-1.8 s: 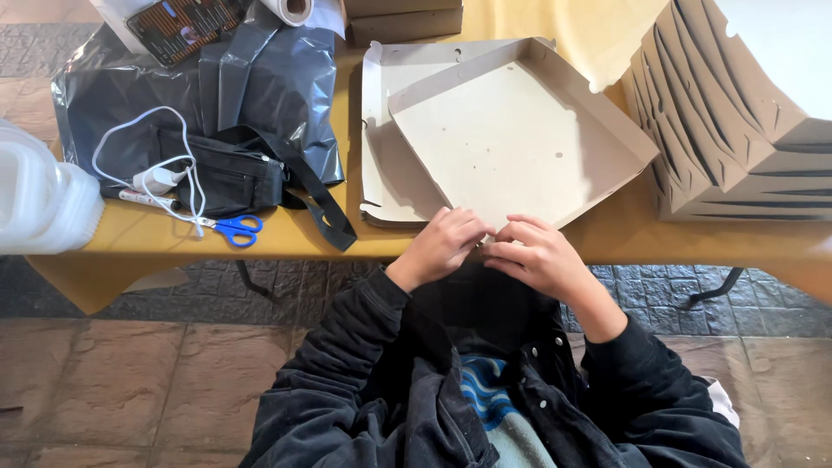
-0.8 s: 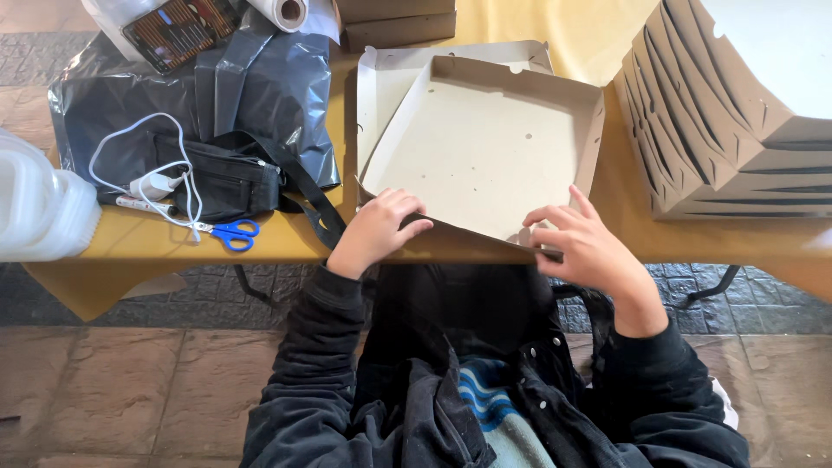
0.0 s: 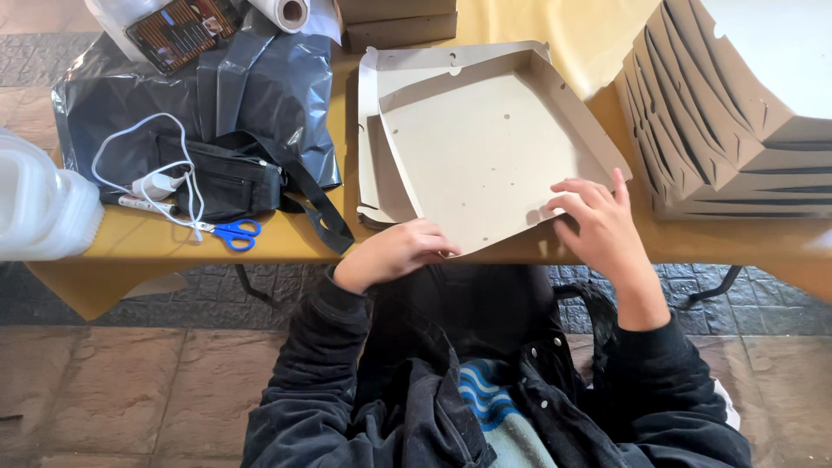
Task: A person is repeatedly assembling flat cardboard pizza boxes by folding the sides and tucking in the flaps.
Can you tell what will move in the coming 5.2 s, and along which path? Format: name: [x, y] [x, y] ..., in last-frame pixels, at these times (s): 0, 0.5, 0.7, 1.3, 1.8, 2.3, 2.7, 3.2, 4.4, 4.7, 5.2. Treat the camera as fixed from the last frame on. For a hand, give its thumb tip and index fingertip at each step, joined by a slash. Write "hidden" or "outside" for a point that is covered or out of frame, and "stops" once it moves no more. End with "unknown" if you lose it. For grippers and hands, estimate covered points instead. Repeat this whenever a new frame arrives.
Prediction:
cardboard pizza box tray: [497, 149] [498, 149] [497, 150] [503, 150] [497, 142] [487, 138] [502, 121] [619, 78] outside outside outside
left hand: [446, 263]/[453, 256] [456, 257]/[463, 244] [462, 262]/[466, 248] [478, 275]/[468, 253] [459, 248]/[452, 238] [446, 242]/[440, 232] [440, 236]/[435, 231] [512, 216]/[500, 220] [802, 98]/[820, 70] [818, 87]/[818, 73] [824, 95]/[822, 81]
right hand: [556, 222]/[550, 210] [479, 267]/[470, 258] [477, 268]/[468, 260] [470, 264]/[468, 258] [515, 230]/[513, 209] [592, 204]/[596, 179] [617, 189]/[622, 187] [800, 148]/[791, 142] outside outside outside

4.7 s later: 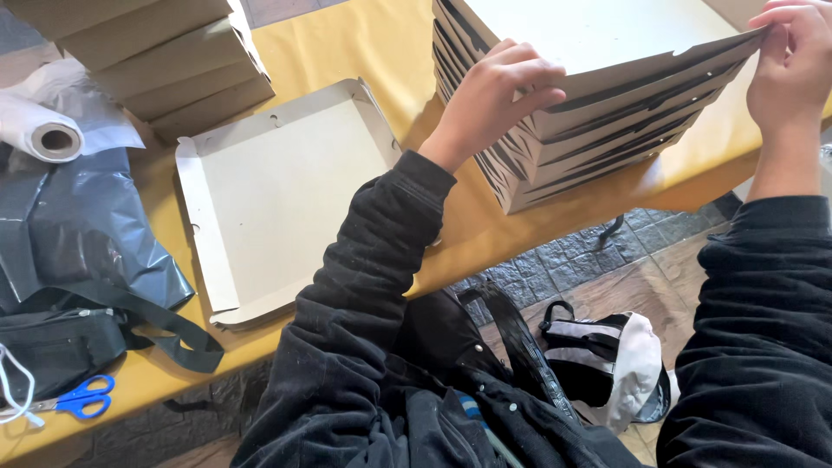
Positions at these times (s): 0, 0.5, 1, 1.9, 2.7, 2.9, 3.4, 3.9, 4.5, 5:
cardboard pizza box tray: [605, 13] [618, 22] [595, 37] [542, 83] stops
cardboard pizza box tray: [286, 199] [286, 199] [286, 199] [286, 199] [325, 183] [325, 179] [321, 175] stops
left hand: [564, 95]/[561, 81] [574, 98]/[567, 86] [566, 133]/[546, 117] [397, 261]/[394, 243] [316, 294]/[316, 285] [311, 285]/[312, 282] [297, 279]/[299, 271] [293, 275]/[294, 271] [299, 281]/[298, 277] [256, 287]/[258, 287]
right hand: [785, 26]/[753, 24] [794, 8]/[767, 13] [769, 48]/[746, 31] [574, 126]/[561, 133] [426, 223]/[423, 201] [430, 218]/[426, 201] [435, 225]/[430, 211] [420, 208]/[421, 204] [420, 221]/[420, 211] [419, 226]/[415, 223]

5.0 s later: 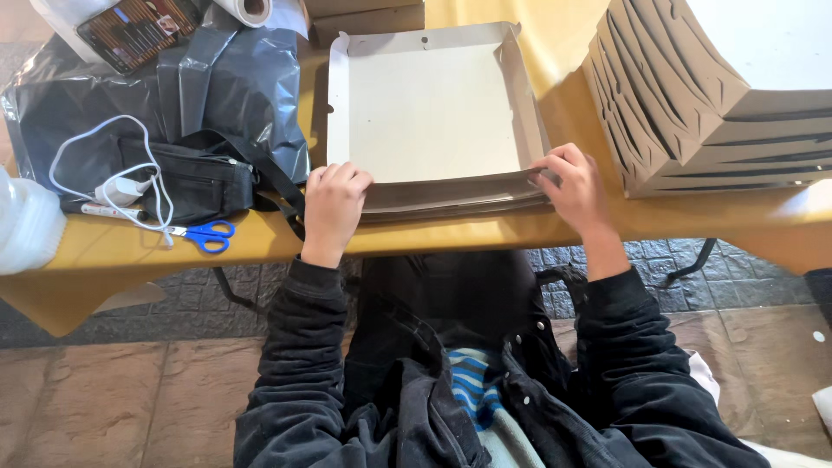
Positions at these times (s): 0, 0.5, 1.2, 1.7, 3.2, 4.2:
cardboard pizza box tray: [432, 110] [445, 123] [448, 130] [445, 129] [463, 138] [480, 135]
left hand: [366, 187]/[367, 187] [396, 220]/[394, 216] [451, 237]/[446, 227] [455, 244]/[449, 229] [379, 210]/[378, 205] [451, 246]/[455, 245]
right hand: [534, 176]/[532, 170] [568, 171]/[569, 161] [491, 229]/[481, 208] [461, 257]/[457, 247] [528, 237]/[533, 230] [474, 240]/[475, 221]

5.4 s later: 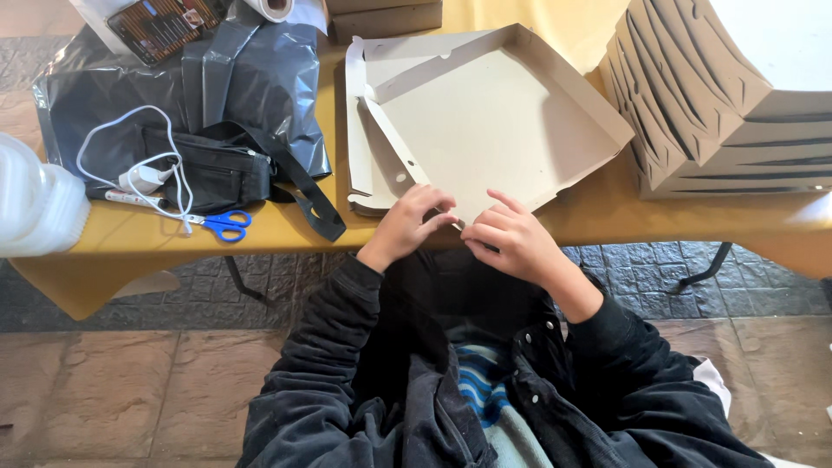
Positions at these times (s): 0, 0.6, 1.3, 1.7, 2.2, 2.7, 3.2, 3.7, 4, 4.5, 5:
cardboard pizza box tray: [494, 130] [485, 129] [472, 134] [472, 134] [480, 141] [479, 131] [491, 134] [493, 133] [494, 130] [489, 128] [487, 104]
left hand: [456, 219]/[455, 209] [458, 216]/[467, 201] [453, 222]/[465, 223] [454, 223]/[466, 222] [407, 203]/[412, 202] [423, 221]/[424, 217] [458, 245]/[464, 236] [458, 238]/[476, 214] [455, 244]/[481, 208] [458, 241]/[453, 222] [454, 224]/[448, 210]
right hand: [466, 240]/[467, 236] [466, 243]/[469, 236] [490, 250]/[481, 239] [487, 250]/[480, 232] [506, 255]/[502, 240] [552, 209]/[540, 196] [472, 246]/[469, 239] [464, 246]/[461, 237] [458, 246]/[458, 232] [497, 219]/[495, 200] [615, 161]/[632, 135]

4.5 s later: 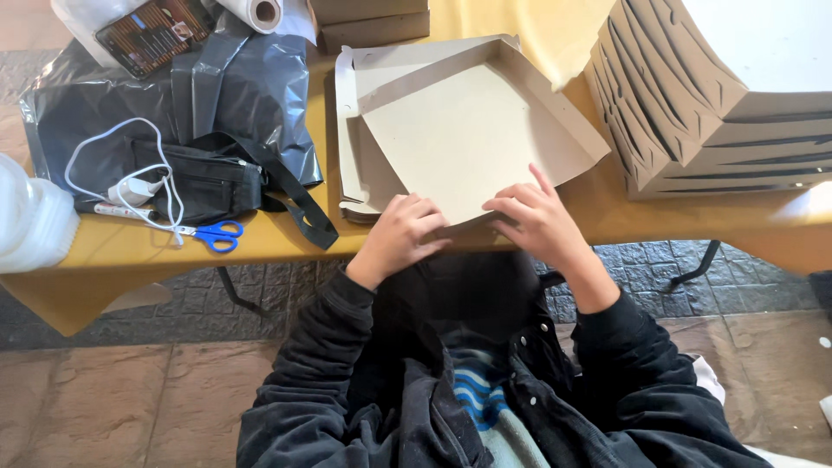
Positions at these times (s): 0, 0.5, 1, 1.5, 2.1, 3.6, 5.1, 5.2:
cardboard pizza box tray: [478, 134] [475, 111] [675, 49] [820, 40] [813, 41] [788, 49] outside outside
stack of folded pizza box trays: [709, 109] [709, 109] [709, 109] [709, 109] [709, 109] [709, 109] [786, 109] [793, 105]
left hand: [451, 246]/[445, 227] [446, 229]/[439, 215] [611, 171]/[603, 170] [765, 106]/[769, 87] [766, 90]/[771, 65] [421, 207]/[424, 200] [653, 105]/[631, 113] [659, 105]/[633, 111]
right hand: [489, 223]/[486, 205] [601, 164]/[616, 139] [695, 164]/[743, 137] [734, 136]/[795, 101] [720, 136]/[782, 101] [547, 198]/[548, 179] [603, 153]/[627, 130] [613, 149]/[638, 128]

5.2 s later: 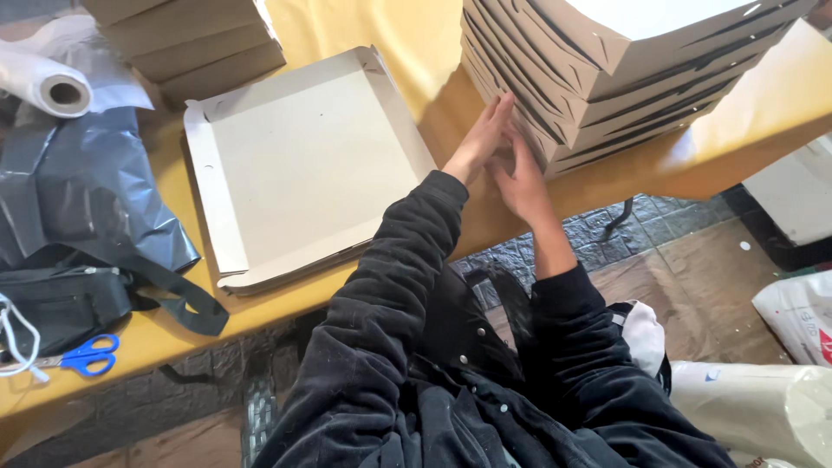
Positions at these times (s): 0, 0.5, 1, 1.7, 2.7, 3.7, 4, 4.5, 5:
cardboard pizza box tray: [663, 18] outside hidden hidden hidden hidden hidden hidden hidden
stack of folded pizza box trays: [618, 85] [653, 27] outside [563, 52] stops
left hand: [514, 93]/[498, 97] [595, 53]/[552, 54] [645, 13]/[596, 22] [608, 103]/[598, 77] [303, 264]/[299, 247] [281, 256]/[280, 249] [279, 258]/[284, 252] [288, 253]/[288, 250] [292, 246]/[292, 246]
right hand: [480, 152]/[500, 122] [539, 129]/[556, 103] [565, 112]/[574, 108] [570, 124]/[582, 112] [421, 185]/[426, 168] [428, 187]/[426, 172] [432, 186]/[426, 172] [427, 193]/[425, 181] [421, 182]/[432, 175]

